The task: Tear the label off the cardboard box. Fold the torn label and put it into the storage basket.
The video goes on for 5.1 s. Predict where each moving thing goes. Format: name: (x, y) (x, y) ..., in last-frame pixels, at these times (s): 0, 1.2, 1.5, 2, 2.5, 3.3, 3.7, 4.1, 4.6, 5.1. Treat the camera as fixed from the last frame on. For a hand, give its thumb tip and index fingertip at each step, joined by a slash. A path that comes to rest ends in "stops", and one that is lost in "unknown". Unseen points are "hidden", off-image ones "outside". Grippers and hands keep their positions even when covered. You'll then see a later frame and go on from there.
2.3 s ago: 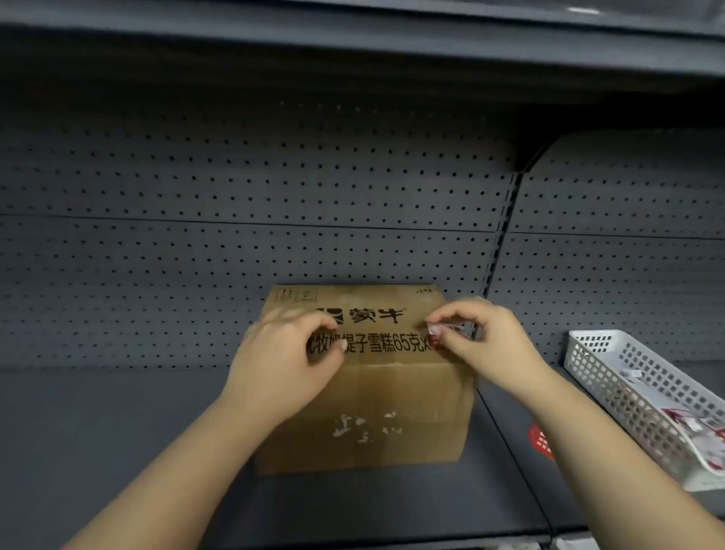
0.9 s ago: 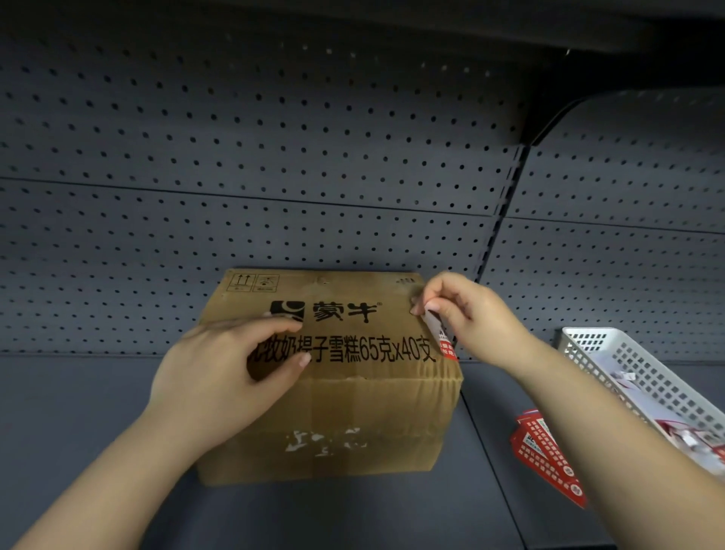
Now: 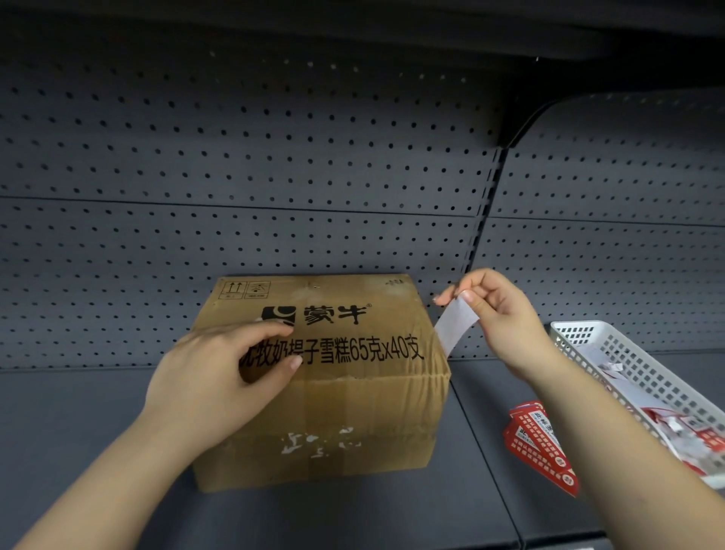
red and white sticker label: (454, 324) (467, 333) (512, 335) (455, 359) (445, 360) (455, 377) (469, 374) (485, 378) (540, 382) (701, 361)
left hand: (301, 358)/(295, 328) (300, 360)/(294, 329) (301, 361)/(294, 329) (338, 344)/(337, 311) (434, 358)/(431, 348) (441, 374)/(426, 346) (453, 383)/(451, 350) (462, 352)/(470, 350) (523, 377)/(504, 335) (552, 326)/(564, 345)
right hand: (460, 292)/(456, 295) (491, 315)/(487, 321) (512, 307)/(507, 314) (473, 322)/(479, 323) (477, 325)/(456, 313) (478, 361)/(471, 358) (498, 363)/(503, 356) (512, 375)/(500, 381) (573, 389)/(563, 377) (716, 367)/outside

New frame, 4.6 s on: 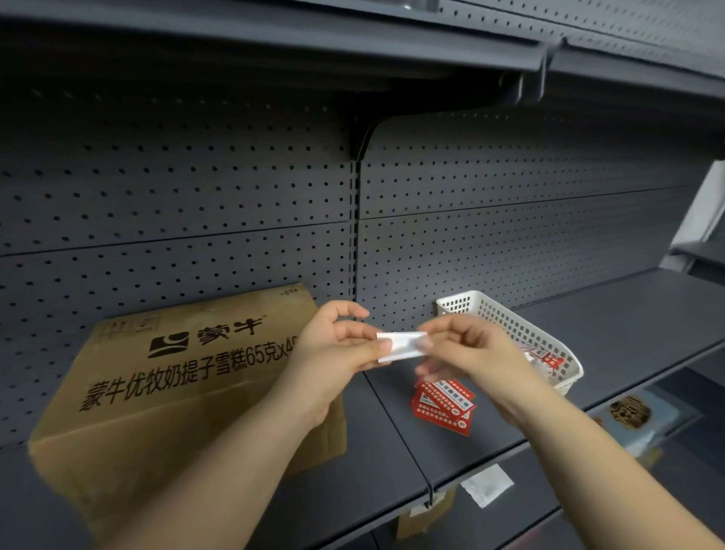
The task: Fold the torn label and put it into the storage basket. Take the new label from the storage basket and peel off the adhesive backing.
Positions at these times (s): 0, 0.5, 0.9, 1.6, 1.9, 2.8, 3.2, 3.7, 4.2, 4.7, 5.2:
red and white sticker label: (402, 346) (523, 303) hidden hidden hidden hidden hidden hidden hidden hidden hidden
red and white sticker label: (450, 396) (450, 396) (450, 396) (450, 396) (450, 396) (450, 396) (443, 389) (490, 382) (505, 389) (482, 362) (465, 383)
left hand: (389, 345)/(369, 315) (396, 298)/(419, 312) (396, 303)/(430, 320) (423, 305)/(462, 331) (424, 313)/(455, 332) (436, 408)/(438, 388) (423, 391)/(418, 365) (446, 389)/(453, 398) (454, 395)/(465, 402) (456, 384)/(472, 391) (467, 397)/(485, 404)
right hand: (423, 345)/(420, 338) (532, 305)/(539, 301) (513, 354)/(509, 356) (521, 364)/(524, 352) (528, 341)/(518, 337) (435, 406)/(465, 384) (444, 397)/(457, 388) (492, 391)/(500, 365) (507, 398)/(512, 371) (482, 389)/(474, 379) (481, 402)/(480, 392)

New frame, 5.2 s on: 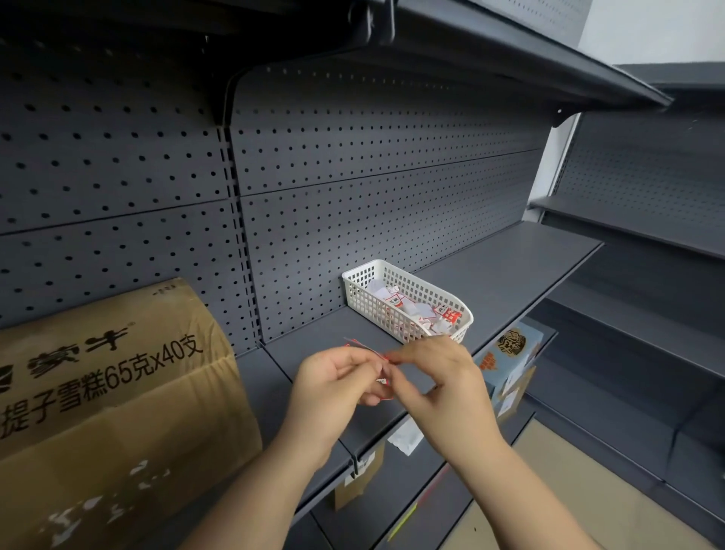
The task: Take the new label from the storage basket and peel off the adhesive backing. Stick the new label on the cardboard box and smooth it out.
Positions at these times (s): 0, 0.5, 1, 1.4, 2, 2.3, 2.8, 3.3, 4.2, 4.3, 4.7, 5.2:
red and white sticker label: (369, 353) (368, 355) (365, 353) (380, 352) (488, 318) (543, 294) (508, 290) (412, 278) outside outside outside outside
white label backing paper with red border: hidden hidden hidden hidden (437, 320) (436, 292) (401, 288) hidden hidden hidden hidden hidden
left hand: (373, 365)/(390, 368) (379, 370)/(394, 376) (376, 373)/(388, 380) (384, 373)/(391, 376) (410, 321)/(418, 326) (405, 295)/(412, 299) (407, 291)/(404, 289) (384, 283)/(398, 303) (153, 537)/outside outside outside outside
right hand: (386, 368)/(385, 358) (391, 371)/(386, 365) (387, 374)/(384, 371) (402, 371)/(394, 371) (502, 339)/(499, 346) (562, 326)/(557, 332) (511, 312)/(504, 312) (397, 310)/(388, 303) (226, 494)/(226, 501) (200, 530)/(201, 534) (153, 549)/(157, 548) (145, 493)/(148, 488)

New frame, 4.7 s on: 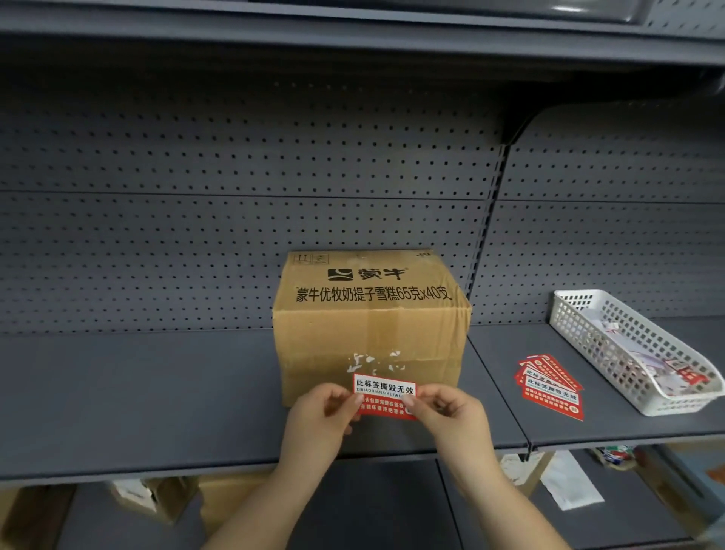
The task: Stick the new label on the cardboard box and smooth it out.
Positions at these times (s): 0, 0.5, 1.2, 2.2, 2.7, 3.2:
red and white sticker label: (384, 397) (379, 375) (378, 367) stops
left hand: (362, 392)/(360, 402) (356, 376)/(354, 380) (355, 367)/(353, 372) (371, 407)/(374, 363) (349, 425)/(356, 377) (345, 433)/(355, 382)
right hand: (403, 398)/(407, 398) (398, 368)/(399, 367) (397, 361)/(399, 363) (399, 410)/(379, 366) (408, 416)/(392, 368) (426, 425)/(400, 378)

